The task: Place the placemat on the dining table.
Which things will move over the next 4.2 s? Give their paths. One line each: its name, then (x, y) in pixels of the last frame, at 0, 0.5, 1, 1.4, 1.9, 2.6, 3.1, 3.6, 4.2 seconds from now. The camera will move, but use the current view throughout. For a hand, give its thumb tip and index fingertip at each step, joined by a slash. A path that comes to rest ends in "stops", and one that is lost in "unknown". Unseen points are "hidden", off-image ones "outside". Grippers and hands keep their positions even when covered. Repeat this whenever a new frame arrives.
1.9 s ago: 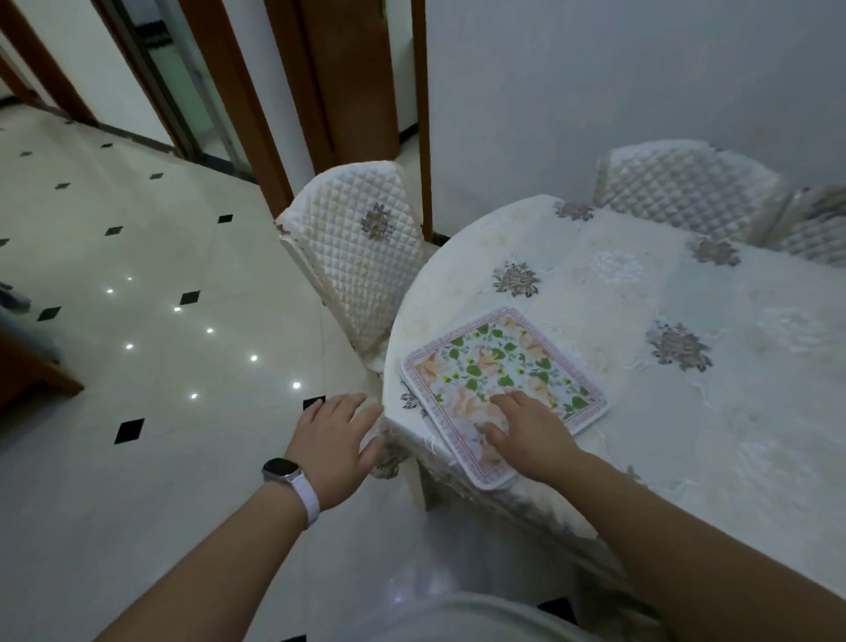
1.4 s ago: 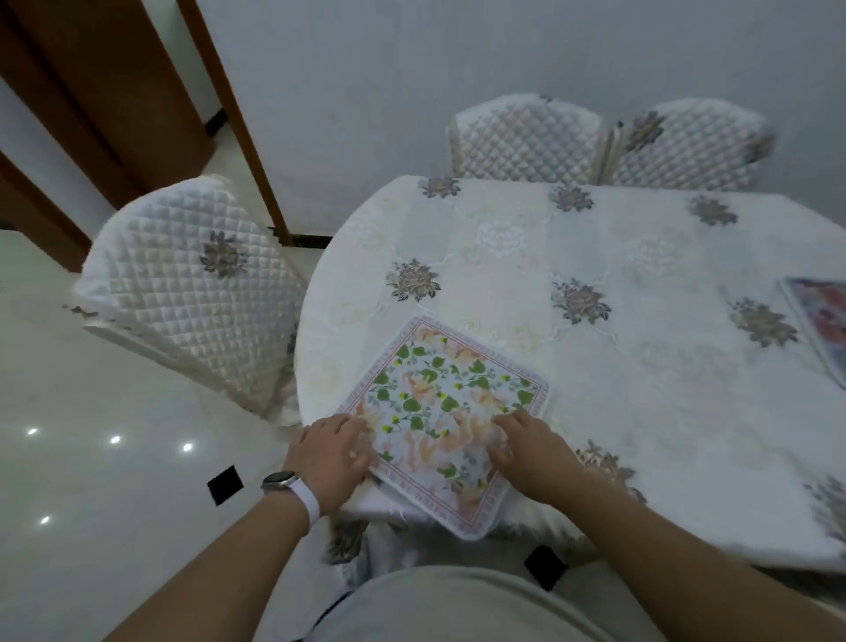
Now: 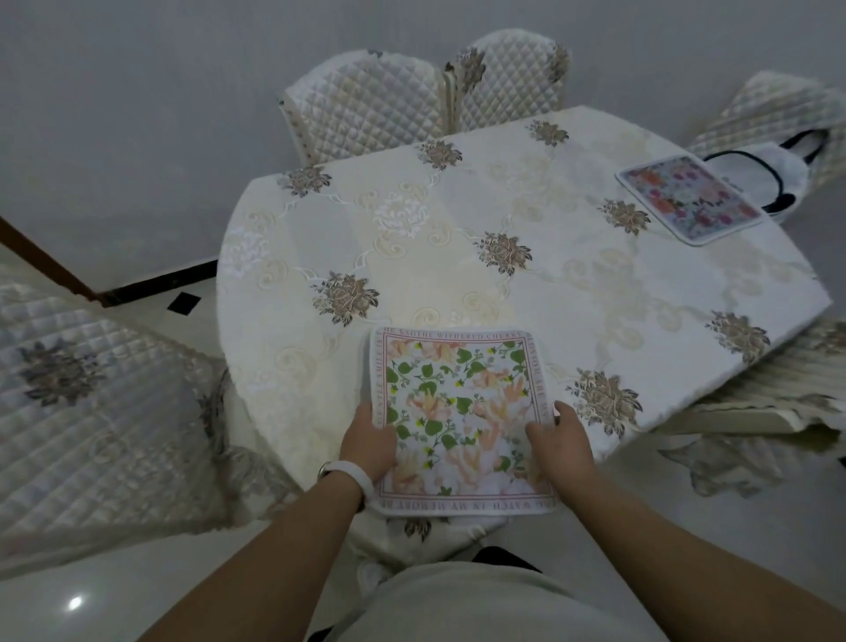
placemat with peach lilies and green leaves: (459, 418) (509, 430) (565, 425) (775, 447) outside outside (826, 291) (732, 289) (687, 311)
left hand: (389, 425)/(389, 405) (438, 427)/(446, 407) (502, 424)/(506, 396) (715, 444)/(726, 423) outside (800, 322)/(805, 315) (762, 278)/(764, 273) (701, 302)/(701, 292) (668, 327)/(661, 319)
right hand: (534, 426)/(535, 420) (592, 458)/(581, 446) (656, 452)/(643, 438) outside outside outside outside (802, 275)/(804, 274) (744, 296)/(749, 294)

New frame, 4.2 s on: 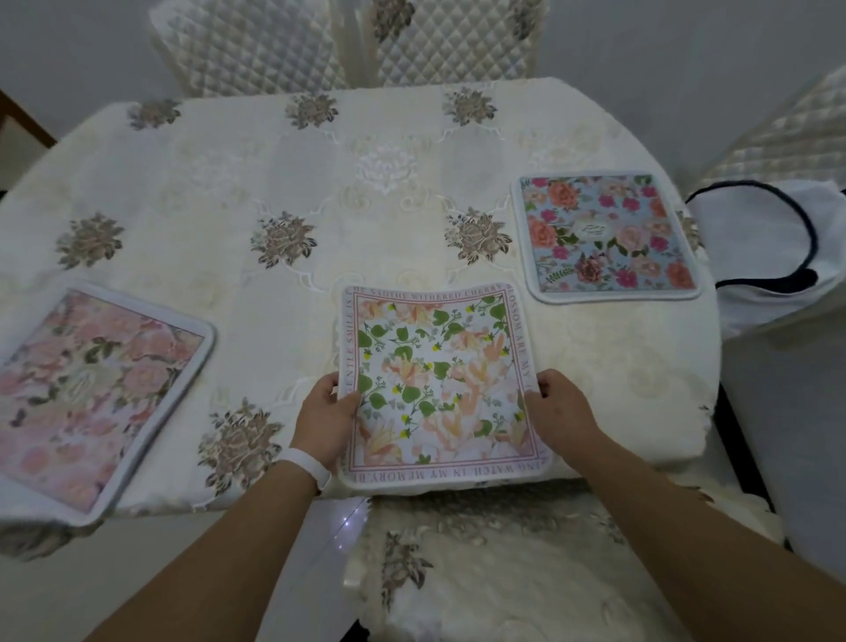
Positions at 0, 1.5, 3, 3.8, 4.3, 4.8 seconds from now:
placemat with peach lilies and green leaves: (438, 381) (450, 393) (449, 377) (447, 372) (447, 364) (447, 364)
left hand: (355, 391)/(358, 378) (430, 331)/(428, 303) (441, 393)/(432, 355) (424, 442)/(413, 400) (348, 464)/(342, 421) (263, 497)/(271, 469)
right hand: (526, 391)/(526, 391) (441, 331)/(443, 303) (462, 384)/(466, 349) (437, 455)/(434, 412) (558, 443)/(570, 400) (428, 450)/(427, 412)

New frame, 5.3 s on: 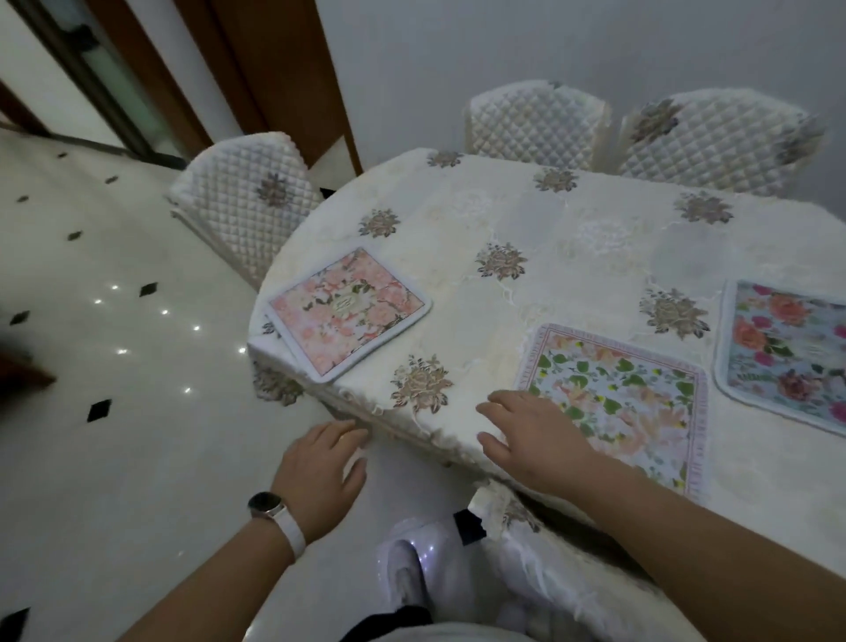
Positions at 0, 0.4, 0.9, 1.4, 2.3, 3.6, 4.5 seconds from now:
pink floral placemat: (348, 307) (348, 307) (348, 307) (348, 307) (352, 314) (367, 326) (293, 283)
left hand: (359, 462)/(359, 444) (258, 474)/(264, 456) (100, 477)/(114, 455) (134, 420)/(142, 399) (254, 286)/(267, 276) (310, 275)/(312, 277) (221, 252)/(222, 251)
right hand: (479, 431)/(475, 403) (373, 429)/(375, 407) (228, 429)/(249, 407) (241, 379)/(264, 358) (339, 304)/(361, 301) (357, 328)/(378, 337) (298, 276)/(297, 269)

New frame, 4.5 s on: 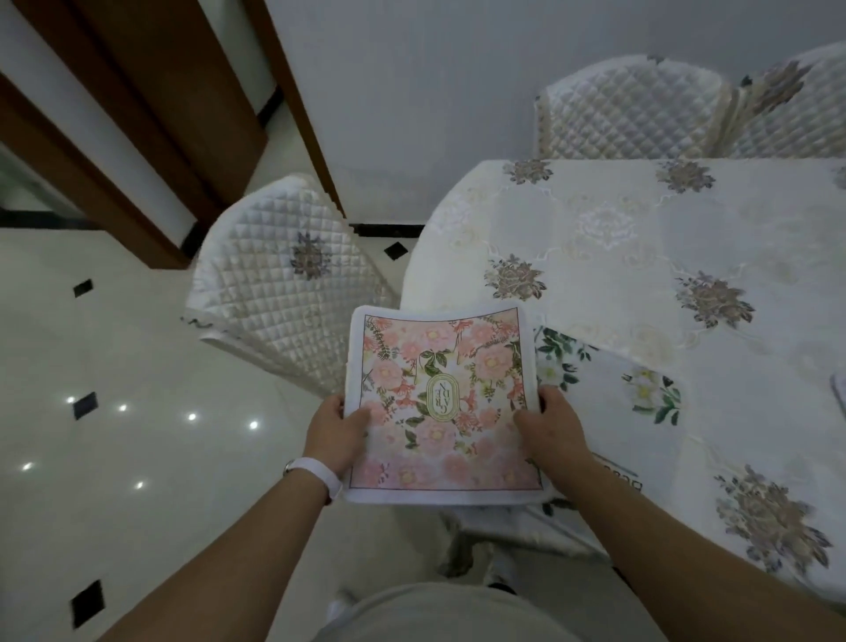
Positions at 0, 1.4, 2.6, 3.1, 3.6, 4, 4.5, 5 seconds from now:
pink floral placemat: (442, 401) (66, 391) (109, 180) (185, 146) (278, 91) (347, 95) (415, 51) (475, 50)
left hand: (366, 407)/(364, 403) outside (58, 185)/(55, 180) (136, 138)/(138, 134) (238, 76)/(237, 70) (316, 72)/(319, 69) (392, 29)/(394, 26) (461, 17)/(463, 14)
right hand: (520, 414)/(518, 405) (123, 354)/(120, 350) (122, 166)/(121, 161) (201, 141)/(200, 137) (293, 88)/(290, 82) (347, 96)/(348, 88) (404, 45)/(404, 39) (455, 50)/(460, 45)

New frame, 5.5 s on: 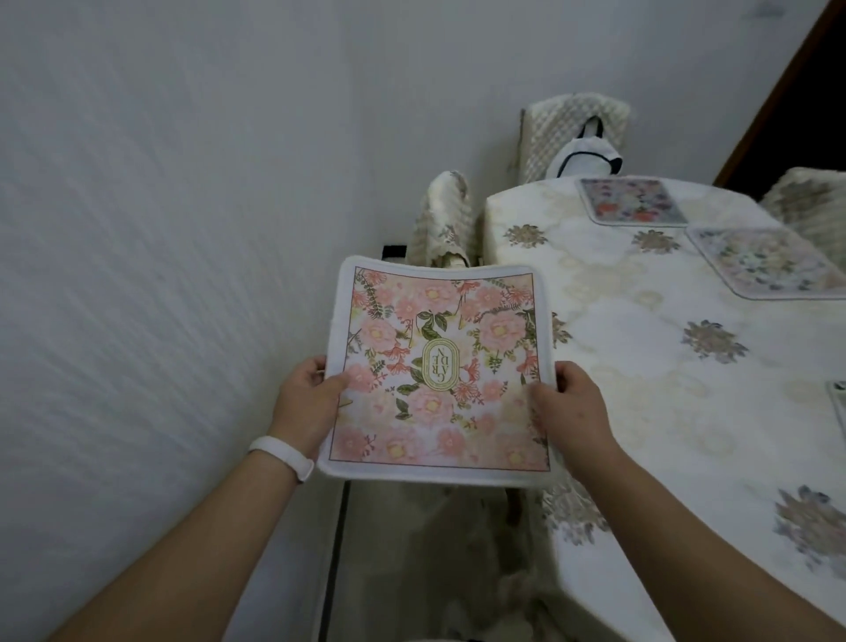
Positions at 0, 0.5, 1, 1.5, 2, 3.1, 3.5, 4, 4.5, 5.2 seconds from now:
pink floral placemat: (440, 368) (499, 291) (547, 289) (548, 284) (550, 251) (554, 264) (550, 278) (551, 282) (553, 269) (555, 259)
left hand: (347, 372)/(346, 365) (431, 260)/(432, 254) (497, 238)/(500, 234) (512, 232)/(515, 229) (532, 207)/(534, 206) (547, 224)/(558, 221) (586, 241)/(603, 245) (591, 241)/(610, 239) (547, 241)/(564, 235) (509, 236)/(528, 230)
right hand: (532, 382)/(532, 376) (564, 317)/(564, 309) (592, 316)/(595, 308) (587, 309)/(590, 305) (564, 266)/(566, 263) (566, 270)/(584, 275) (582, 245)/(601, 246) (600, 256)/(623, 261) (561, 263)/(586, 270) (525, 274)/(556, 283)

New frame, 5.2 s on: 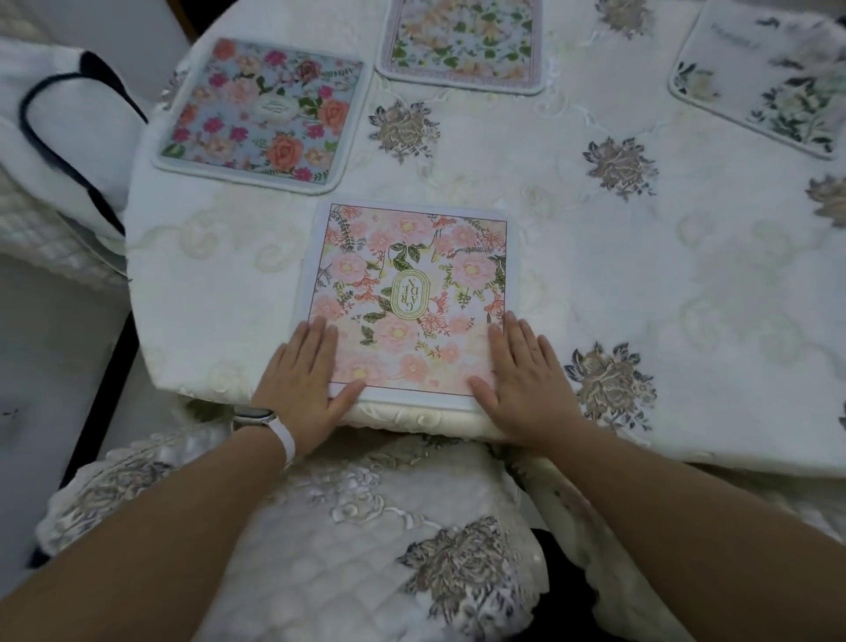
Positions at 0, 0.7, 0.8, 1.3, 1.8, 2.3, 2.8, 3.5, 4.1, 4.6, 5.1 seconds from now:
left hand: (357, 378)/(327, 325) (446, 378)/(447, 340) (472, 374)/(476, 336) (755, 409)/(727, 364) outside outside outside outside outside outside outside
right hand: (476, 376)/(498, 325) (589, 375)/(591, 341) (621, 367)/(624, 333) outside/(838, 358) outside outside outside outside outside outside outside

